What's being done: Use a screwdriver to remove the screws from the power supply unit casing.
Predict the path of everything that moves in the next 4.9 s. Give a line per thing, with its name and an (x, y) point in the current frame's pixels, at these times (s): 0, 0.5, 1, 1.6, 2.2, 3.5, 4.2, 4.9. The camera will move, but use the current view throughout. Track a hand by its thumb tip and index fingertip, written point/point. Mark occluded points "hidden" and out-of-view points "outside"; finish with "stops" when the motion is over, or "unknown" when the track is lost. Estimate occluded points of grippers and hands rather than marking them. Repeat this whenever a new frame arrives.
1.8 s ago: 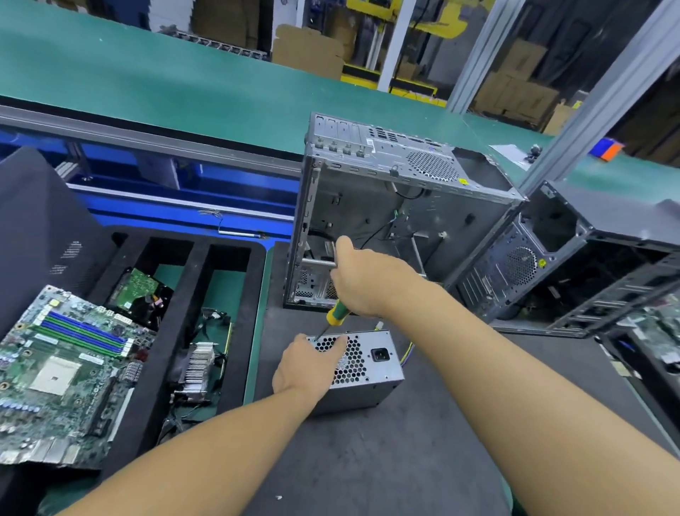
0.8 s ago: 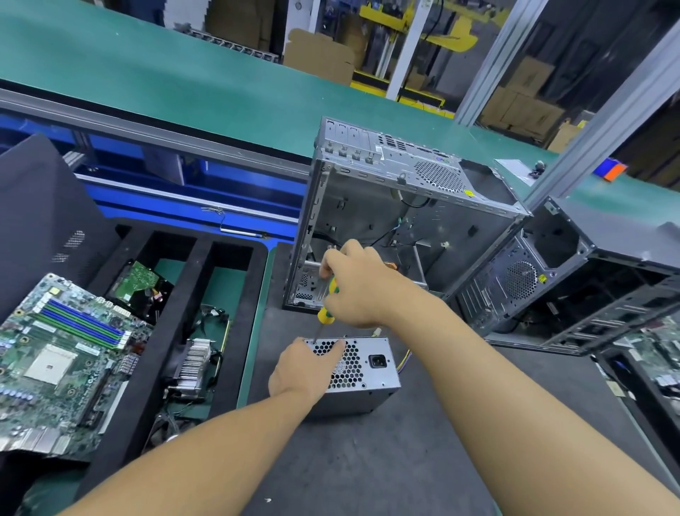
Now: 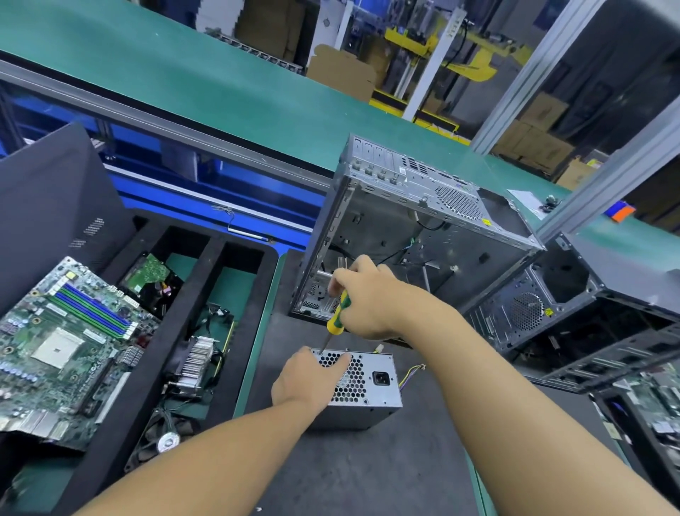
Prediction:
green and yellow screwdriver: (337, 321) (338, 322) (331, 322) (348, 315) (362, 324) (372, 335) (376, 337) (363, 324)
left hand: (346, 352)/(318, 366) (332, 361)/(325, 364) (331, 361)/(323, 365) (325, 363)/(322, 344) (321, 347)/(319, 347) (319, 358)/(337, 341) (321, 355)/(342, 338) (313, 355)/(320, 353)
right hand: (346, 308)/(335, 295) (337, 289)/(339, 289) (331, 281)/(337, 274) (351, 279)/(349, 280) (370, 291)/(368, 290) (382, 306)/(381, 305) (385, 308)/(385, 306) (374, 295)/(374, 293)

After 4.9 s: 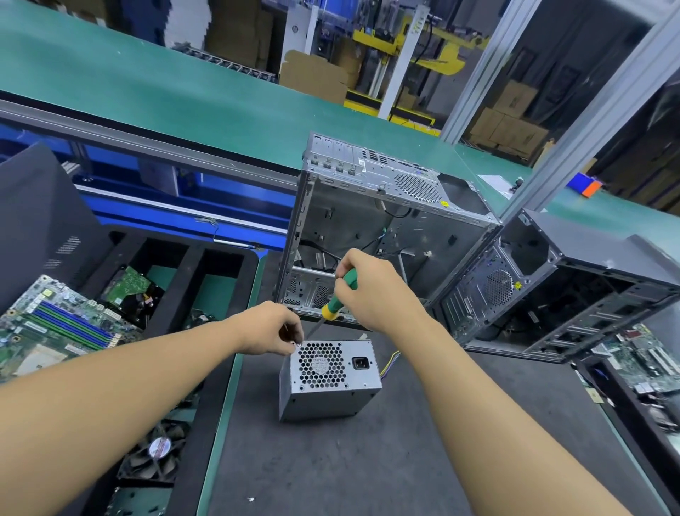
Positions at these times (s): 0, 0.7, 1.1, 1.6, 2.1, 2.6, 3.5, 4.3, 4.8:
green and yellow screwdriver: (331, 309) (322, 311) (319, 313) (306, 310) (311, 309) (311, 311) (308, 315) (311, 316) (315, 317)
left hand: (293, 346)/(299, 344) (294, 348)/(299, 345) (295, 345)/(300, 344) (327, 369)/(296, 341) (316, 356)/(300, 334) (302, 342)/(301, 336) (328, 351)/(297, 354) stops
right hand: (340, 281)/(340, 279) (324, 278)/(331, 279) (309, 280)/(331, 282) (308, 301)/(307, 286) (313, 266)/(323, 276) (312, 268)/(324, 277) (308, 287)/(311, 275) (313, 304)/(309, 281) (302, 278)/(319, 273)

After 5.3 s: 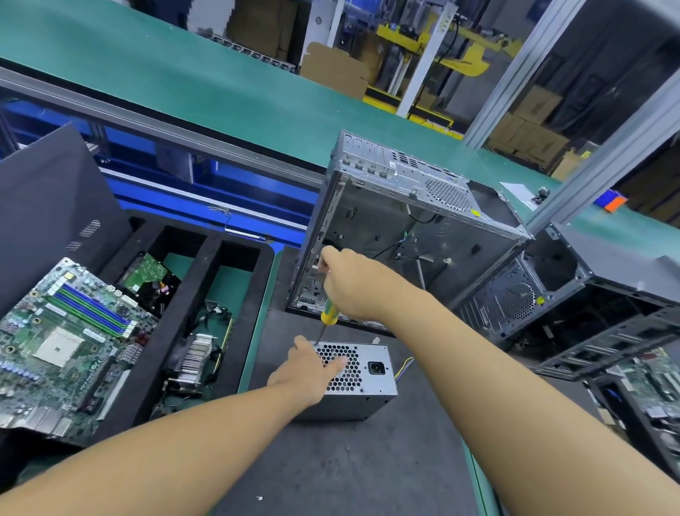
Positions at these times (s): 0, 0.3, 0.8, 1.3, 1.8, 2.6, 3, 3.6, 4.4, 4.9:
green and yellow screwdriver: (329, 314) (331, 316) (328, 311) (331, 318) (353, 303) (404, 334) (433, 342) (417, 412) (423, 409) (428, 407)
power supply unit with circuit board and wires: (353, 380) (353, 380) (353, 380) (353, 380) (353, 380) (347, 385) (348, 384) (351, 358) (332, 341) (348, 339)
grey metal power supply cover: (346, 409) (346, 409) (346, 409) (346, 409) (346, 409) (343, 410) (341, 410) (351, 376) (322, 349) (341, 340)
left hand: (342, 354)/(301, 343) (342, 353)/(303, 344) (342, 353)/(301, 342) (342, 354)/(303, 341) (312, 348)/(317, 339) (311, 338)/(323, 336) (325, 351)/(327, 341) (352, 369)/(340, 314) (318, 368)/(335, 366) (324, 403)/(330, 400)
right hand: (326, 277)/(330, 275) (326, 271)/(336, 274) (336, 295)/(323, 277) (327, 296)/(329, 281) (354, 267)/(355, 263) (415, 303)/(422, 301) (459, 308)/(469, 303) (442, 386)/(447, 375) (338, 347)/(374, 342) (359, 333)/(387, 353)

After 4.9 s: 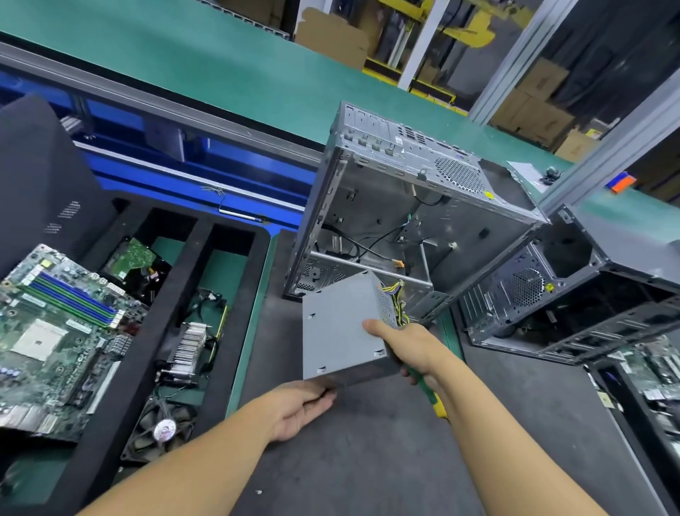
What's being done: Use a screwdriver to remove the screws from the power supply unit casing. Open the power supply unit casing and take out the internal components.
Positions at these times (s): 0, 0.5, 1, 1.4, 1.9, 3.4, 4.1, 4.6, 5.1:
green and yellow screwdriver: (435, 402) (440, 407) (428, 408) (420, 408) (406, 419) (440, 428) (473, 436) (457, 451) (491, 419)
power supply unit with circuit board and wires: (350, 330) (357, 330) (348, 353) (343, 355) (364, 357) (290, 366) (329, 380) (328, 367) (325, 364)
grey metal power supply cover: (342, 330) (350, 330) (343, 397) (340, 399) (362, 402) (380, 361) (432, 361) (402, 376) (408, 374)
black power supply fan: hidden hidden hidden hidden hidden (328, 365) (361, 397) (365, 378) (362, 373)
left hand: (324, 393)/(330, 389) (325, 385)/(330, 369) (359, 334)/(353, 340) (332, 327)/(332, 302) (360, 330)/(352, 297) (284, 326)/(259, 324) (307, 351)/(290, 334) (290, 366)/(302, 374) (296, 352)/(299, 364)
right hand: (362, 324)/(391, 344) (375, 327)/(391, 350) (344, 357)/(379, 360) (408, 340)/(406, 347) (380, 342)/(381, 355) (416, 366)/(411, 370) (463, 373)/(464, 383) (441, 382)/(432, 385) (406, 414)/(404, 407)

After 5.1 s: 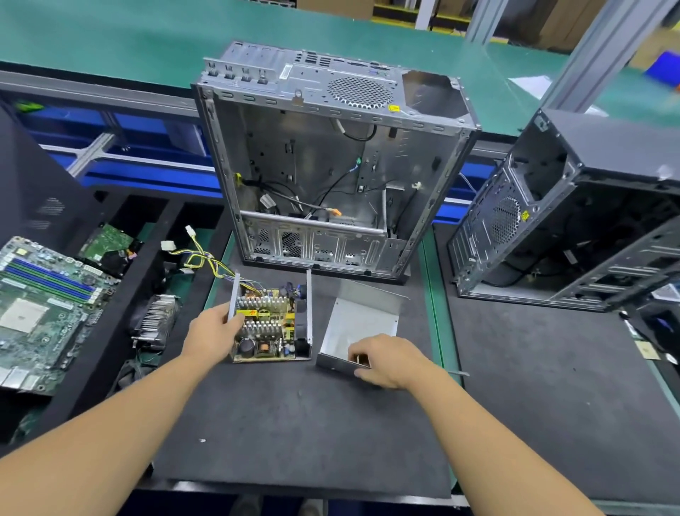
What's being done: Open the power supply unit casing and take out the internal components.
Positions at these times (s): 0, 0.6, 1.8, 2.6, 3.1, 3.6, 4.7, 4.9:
green and yellow screwdriver: (450, 372) (445, 382) (26, 390) (71, 372) (96, 362) hidden (331, 327) (333, 306)
power supply unit with circuit board and wires: (271, 323) (268, 319) (251, 316) (251, 316) (251, 316) (270, 320) (292, 328) (293, 330)
grey metal power supply cover: (359, 329) (383, 321) (76, 310) (137, 313) (140, 303) stops
black power supply fan: (302, 330) hidden (281, 322) (281, 322) (281, 322) (294, 326) (290, 360) hidden
left hand: (237, 314)/(238, 324) (312, 325)/(313, 315) (83, 338)/(77, 320) (90, 370)/(102, 374) (150, 335)/(150, 348) (250, 322)/(239, 306) (288, 339)/(275, 334) (306, 361)/(285, 334)
right hand: (354, 369)/(355, 363) (364, 357)/(364, 358) (89, 301)/(135, 337) (180, 304)/(188, 309) (185, 299)/(185, 308) (307, 299)/(320, 299) (340, 315)/(339, 302) (330, 348)/(324, 347)

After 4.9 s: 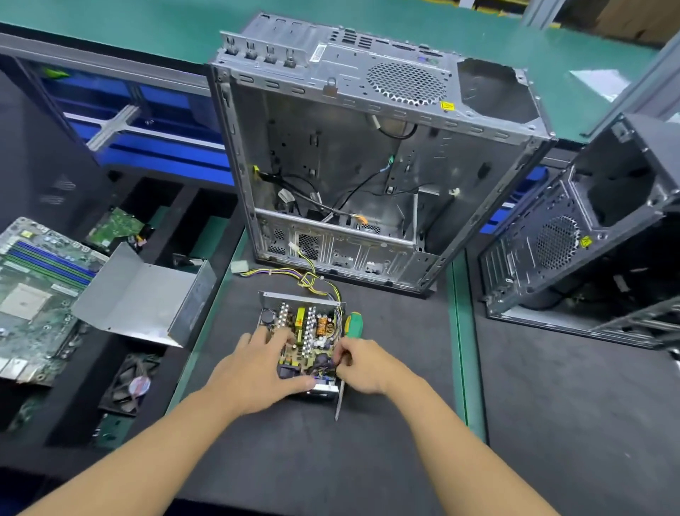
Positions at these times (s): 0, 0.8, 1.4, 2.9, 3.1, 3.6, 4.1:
black power supply fan: hidden hidden hidden (290, 378) (285, 376) (272, 370) (178, 307)
left hand: (315, 383)/(294, 347) (313, 338)/(314, 328) (312, 341)/(313, 328) (289, 343)/(259, 335) (308, 371)/(254, 362) (286, 339)/(254, 356) (185, 285)/(192, 299)
right hand: (342, 366)/(335, 363) (330, 369)/(336, 370) (348, 384)/(340, 366) (311, 357)/(308, 353) (302, 357)/(301, 356) (304, 378)/(321, 350) (252, 329)/(266, 294)

